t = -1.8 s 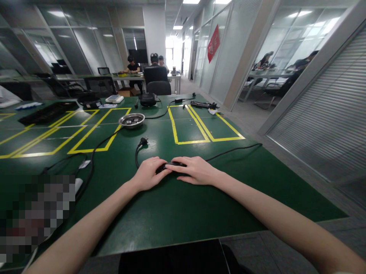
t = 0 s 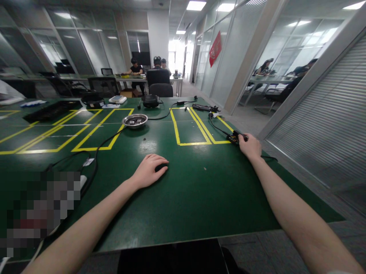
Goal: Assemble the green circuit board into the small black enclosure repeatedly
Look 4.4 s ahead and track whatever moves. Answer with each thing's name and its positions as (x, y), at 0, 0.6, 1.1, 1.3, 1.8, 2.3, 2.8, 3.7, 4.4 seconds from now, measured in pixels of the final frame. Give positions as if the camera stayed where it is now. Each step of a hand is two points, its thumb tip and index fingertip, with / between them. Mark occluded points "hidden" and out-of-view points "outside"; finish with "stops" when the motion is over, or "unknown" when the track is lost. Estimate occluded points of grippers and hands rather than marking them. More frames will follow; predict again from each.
green circuit board with black power cord: (234, 139) (233, 139) (239, 139) (234, 139) (183, 169) (183, 169) (182, 170) (175, 170) (173, 174)
black enclosure base: (233, 142) (232, 142) (232, 142) (228, 141) (184, 177) (181, 178) stops
black enclosure cover: (162, 165) (162, 165) (162, 165) (162, 165) (169, 164) (173, 164) (173, 159) stops
left hand: (166, 168)/(169, 165) (166, 168)/(168, 166) (166, 168)/(169, 166) (166, 168)/(169, 167) (170, 172)/(173, 160) (176, 182)/(175, 167) (173, 179)/(173, 165) (171, 180)/(169, 167) (165, 180)/(174, 166)
right hand: (238, 136)/(240, 136) (238, 136)/(245, 132) (234, 141)/(237, 137) (229, 142)/(234, 138) (185, 176)/(179, 166) (187, 174)/(183, 165) (192, 170)/(190, 162) (183, 171)/(192, 171) (181, 174)/(190, 174)

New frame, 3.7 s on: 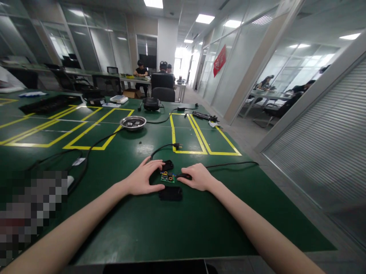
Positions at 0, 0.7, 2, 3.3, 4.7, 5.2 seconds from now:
green circuit board with black power cord: (168, 177) (166, 181) (165, 182) (165, 187) (168, 179) (168, 180)
left hand: (163, 188)/(162, 173) (157, 187)/(167, 173) (154, 180)/(143, 183) (154, 187)/(148, 190) (154, 182)/(159, 180) (154, 181)/(157, 180)
right hand: (176, 179)/(185, 179) (174, 182)/(183, 182) (177, 174)/(191, 179) (178, 192)/(179, 191) (177, 181)/(178, 181) (178, 182)/(180, 182)

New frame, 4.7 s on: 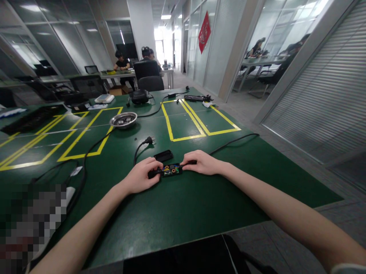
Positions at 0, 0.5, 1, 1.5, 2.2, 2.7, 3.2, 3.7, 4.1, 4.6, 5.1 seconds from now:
black enclosure cover: (164, 156) (164, 156) (164, 156) (168, 158) (168, 161) (170, 161) (170, 167) (171, 169) (171, 169) (171, 168) (169, 166)
left hand: (157, 176)/(162, 172) (157, 174)/(161, 173) (157, 169)/(161, 163) (165, 178)/(167, 156) (164, 178)/(167, 155) (164, 178)/(167, 157) (165, 178)/(168, 164) (165, 178)/(170, 166) (165, 178)/(170, 167) (166, 175)/(169, 164) (167, 174)/(168, 165)
right hand: (181, 169)/(182, 170) (182, 170)/(184, 170) (181, 169)/(183, 170) (180, 161)/(172, 153) (180, 162)/(176, 160) (180, 163)/(174, 154) (181, 164)/(172, 165) (179, 175)/(174, 169) (180, 175)/(174, 168) (176, 174)/(172, 165) (175, 171)/(171, 164)

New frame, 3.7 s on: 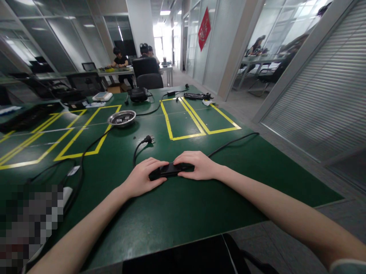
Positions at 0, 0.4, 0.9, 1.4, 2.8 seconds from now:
right hand: (178, 174)/(173, 168) (179, 175)/(173, 167) (176, 173)/(171, 164) (175, 170)/(171, 163) (174, 178)/(165, 162)

